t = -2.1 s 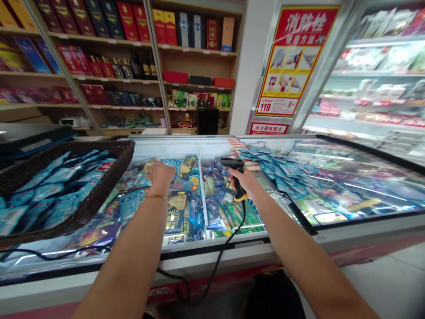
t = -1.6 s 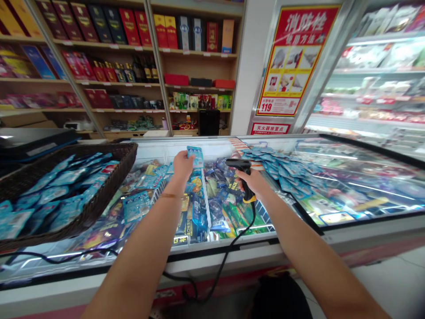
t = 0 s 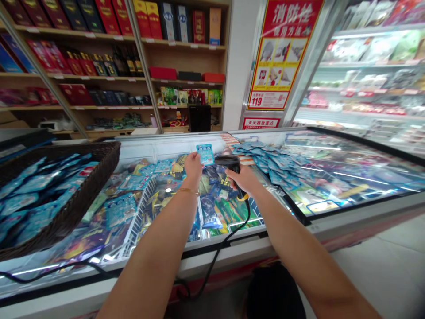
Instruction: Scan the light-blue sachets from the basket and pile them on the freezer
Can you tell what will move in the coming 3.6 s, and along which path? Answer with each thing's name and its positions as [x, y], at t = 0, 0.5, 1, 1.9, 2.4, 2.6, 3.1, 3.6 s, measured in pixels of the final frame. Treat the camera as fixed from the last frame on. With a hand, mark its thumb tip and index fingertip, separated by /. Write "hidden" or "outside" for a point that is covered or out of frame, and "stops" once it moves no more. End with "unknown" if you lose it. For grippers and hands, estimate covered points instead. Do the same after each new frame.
black and yellow barcode scanner: [231, 164] [291, 147] [292, 153] [229, 164] stops
light-blue sachet: [206, 154] [241, 142] [249, 145] hidden hidden hidden hidden hidden
light-blue sachet: hidden hidden hidden [157, 168] [160, 166] [154, 166] [194, 151] [198, 149]
left hand: [199, 156]/[200, 154] [236, 141]/[236, 140] [244, 144]/[241, 141] unknown
right hand: [223, 172]/[230, 175] [279, 153]/[284, 156] [282, 157]/[286, 161] [221, 168]/[225, 170] [223, 168]/[228, 171] [223, 169]/[227, 170] [223, 169]/[227, 170] [222, 172]/[227, 175]

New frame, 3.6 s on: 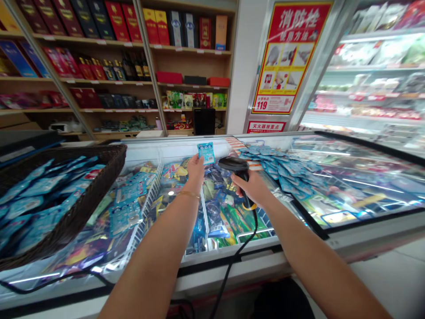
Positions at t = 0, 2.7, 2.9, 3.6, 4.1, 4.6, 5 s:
light-blue sachet: hidden [147, 174] [154, 166] [212, 156] stops
left hand: [205, 155]/[205, 154] [157, 180]/[140, 175] [157, 176]/[146, 163] [212, 160]/[208, 156] [209, 159]/[207, 157] stops

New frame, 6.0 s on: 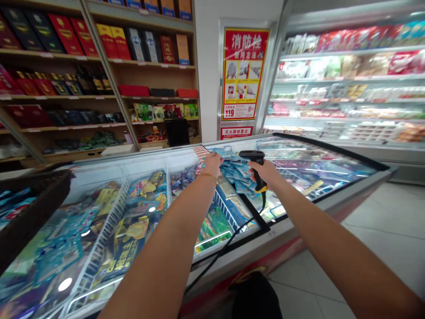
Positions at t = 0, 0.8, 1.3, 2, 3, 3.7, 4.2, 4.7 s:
black and yellow barcode scanner: [255, 158] [194, 172] [187, 180] [182, 183] [179, 187] [179, 187] [200, 177] [268, 160]
light-blue sachet: hidden hidden [99, 206] [155, 180] [153, 180] [155, 178] [165, 174] [227, 156]
right hand: [247, 163]/[251, 166] [188, 178]/[192, 182] [181, 186]/[183, 187] [174, 192]/[182, 193] [171, 197]/[179, 197] [174, 199]/[181, 201] [194, 186]/[199, 189] [259, 164]/[261, 167]

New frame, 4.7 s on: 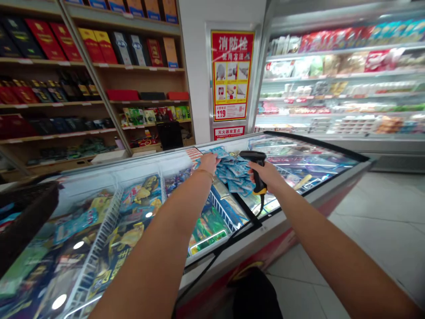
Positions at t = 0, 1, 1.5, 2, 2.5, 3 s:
black and yellow barcode scanner: [256, 159] [176, 179] [177, 188] [175, 187] [171, 189] [170, 190]
light-blue sachet: hidden [71, 230] [110, 204] [140, 184] [134, 186] [137, 187]
right hand: [248, 163]/[251, 166] [171, 185]/[174, 188] [171, 195]/[176, 198] [168, 196]/[174, 196] [166, 200]/[172, 200] [165, 202]/[172, 202]

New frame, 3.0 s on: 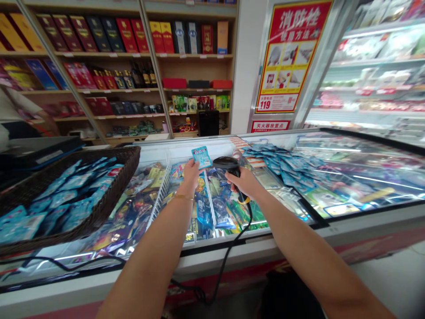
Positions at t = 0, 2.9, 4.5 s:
left hand: [202, 160]/[201, 160] [129, 170]/[110, 174] [123, 171]/[114, 167]

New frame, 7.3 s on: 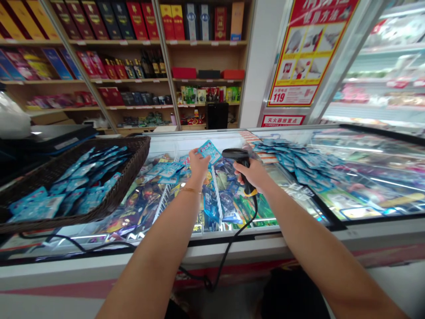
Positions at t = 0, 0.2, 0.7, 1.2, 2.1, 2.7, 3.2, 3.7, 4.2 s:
black and yellow barcode scanner: [240, 158] [237, 158] [236, 159] [277, 154] [320, 152] [238, 154] [240, 158] [242, 157] [237, 158]
light-blue sachet: [209, 152] [208, 150] [207, 151] [226, 150] [263, 144] hidden hidden hidden hidden
light-blue sachet: hidden hidden hidden hidden hidden hidden [165, 143] [195, 146] [206, 150]
left hand: [210, 157]/[202, 150] [206, 154]/[204, 151] [204, 154]/[203, 150] [223, 152]/[219, 148] [259, 143]/[255, 138] unknown
right hand: [231, 164]/[238, 167] [230, 167]/[236, 171] [229, 170]/[237, 171] [266, 159]/[271, 163] [306, 156]/[311, 160] [231, 159]/[235, 162] [233, 164]/[237, 167] [233, 162]/[239, 165] [229, 166]/[235, 168]

